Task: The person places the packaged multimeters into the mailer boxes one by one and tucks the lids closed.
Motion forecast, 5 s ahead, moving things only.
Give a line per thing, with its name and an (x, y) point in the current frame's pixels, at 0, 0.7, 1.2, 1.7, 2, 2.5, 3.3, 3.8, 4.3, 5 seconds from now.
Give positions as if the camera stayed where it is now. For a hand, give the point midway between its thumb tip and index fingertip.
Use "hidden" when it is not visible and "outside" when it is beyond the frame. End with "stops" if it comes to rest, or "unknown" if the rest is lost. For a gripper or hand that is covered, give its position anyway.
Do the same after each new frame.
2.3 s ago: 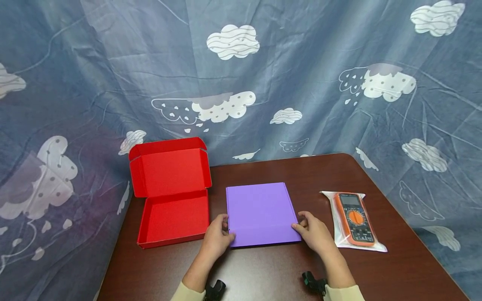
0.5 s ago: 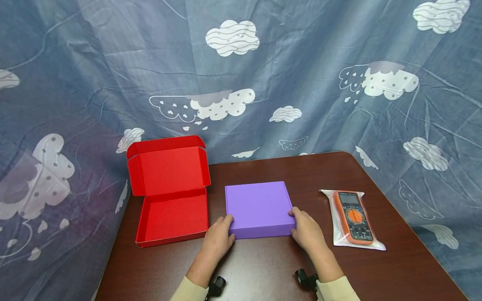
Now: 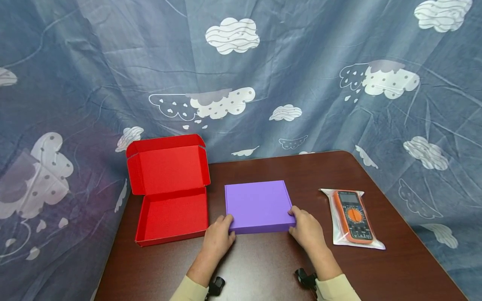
purple mailer box: (259, 207) (261, 203) (268, 193) (274, 183) (277, 180) stops
left hand: (241, 230) (243, 226) (250, 215) (258, 202) (260, 198) (263, 194) (263, 194) (263, 194) (264, 196) (221, 194)
right hand: (302, 224) (304, 220) (310, 207) (314, 195) (316, 190) (317, 187) (355, 199) (363, 214) stops

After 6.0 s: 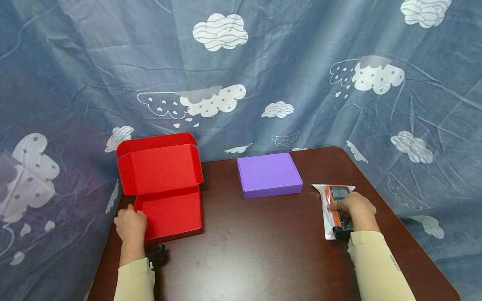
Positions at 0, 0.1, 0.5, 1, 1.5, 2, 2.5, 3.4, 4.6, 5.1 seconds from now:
red mailer box: (163, 191) (163, 191) (165, 191) (182, 193) (195, 199) (210, 201) (219, 203) stops
orange multimeter in plastic bag: (341, 212) (341, 212) (341, 212) (341, 212) (341, 212) (341, 212) (341, 212) (342, 215) (330, 216) (325, 216)
left hand: (140, 211) (139, 213) (141, 213) (158, 216) (172, 221) (186, 225) (195, 225) stops
right hand: (354, 206) (353, 206) (353, 206) (354, 206) (354, 206) (354, 206) (353, 207) (354, 212) (341, 212) (334, 212)

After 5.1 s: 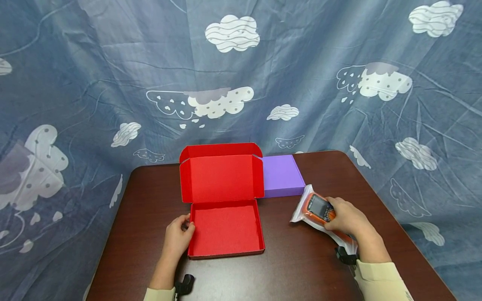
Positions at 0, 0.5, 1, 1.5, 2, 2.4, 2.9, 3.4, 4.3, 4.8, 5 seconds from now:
orange multimeter in plastic bag: (328, 218) (323, 218) (313, 219) (302, 222) (293, 223) (289, 225) (278, 223) (266, 222) (242, 221) (234, 221) (231, 221)
right hand: (337, 216) (330, 216) (320, 218) (309, 220) (299, 224) (293, 227) (283, 224) (271, 225) (247, 225) (239, 226) (236, 227)

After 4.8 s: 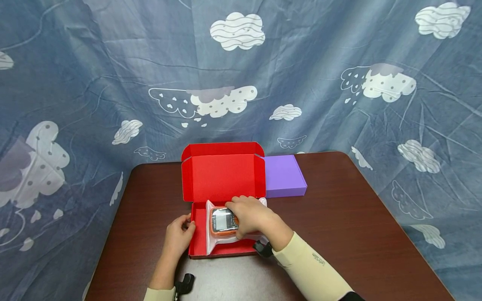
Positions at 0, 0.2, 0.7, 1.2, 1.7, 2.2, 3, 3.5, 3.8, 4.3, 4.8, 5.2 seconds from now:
orange multimeter in plastic bag: (236, 221) (233, 221) (227, 221) stops
left hand: (201, 222) (201, 222) (201, 222) (201, 221) (201, 221) (201, 221) (186, 183) (200, 182) (206, 184) (205, 188) (198, 196) (195, 205)
right hand: (241, 226) (237, 226) (230, 226) (228, 228) (228, 229) (228, 229) (276, 173) (269, 180) (263, 183) (264, 186) (272, 193) (277, 198)

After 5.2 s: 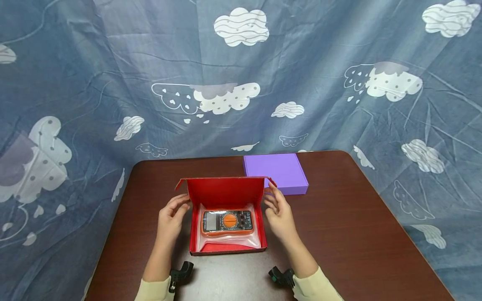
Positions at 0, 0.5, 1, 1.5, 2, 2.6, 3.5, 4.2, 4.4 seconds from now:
red mailer box: (227, 207) (227, 215) (227, 226) (227, 230) stops
left hand: (196, 203) (194, 212) (192, 218) (200, 226) (201, 229) (202, 229) (200, 256) stops
right hand: (279, 197) (281, 206) (278, 216) (272, 224) (271, 227) (272, 228) (277, 249) (276, 253) (276, 253)

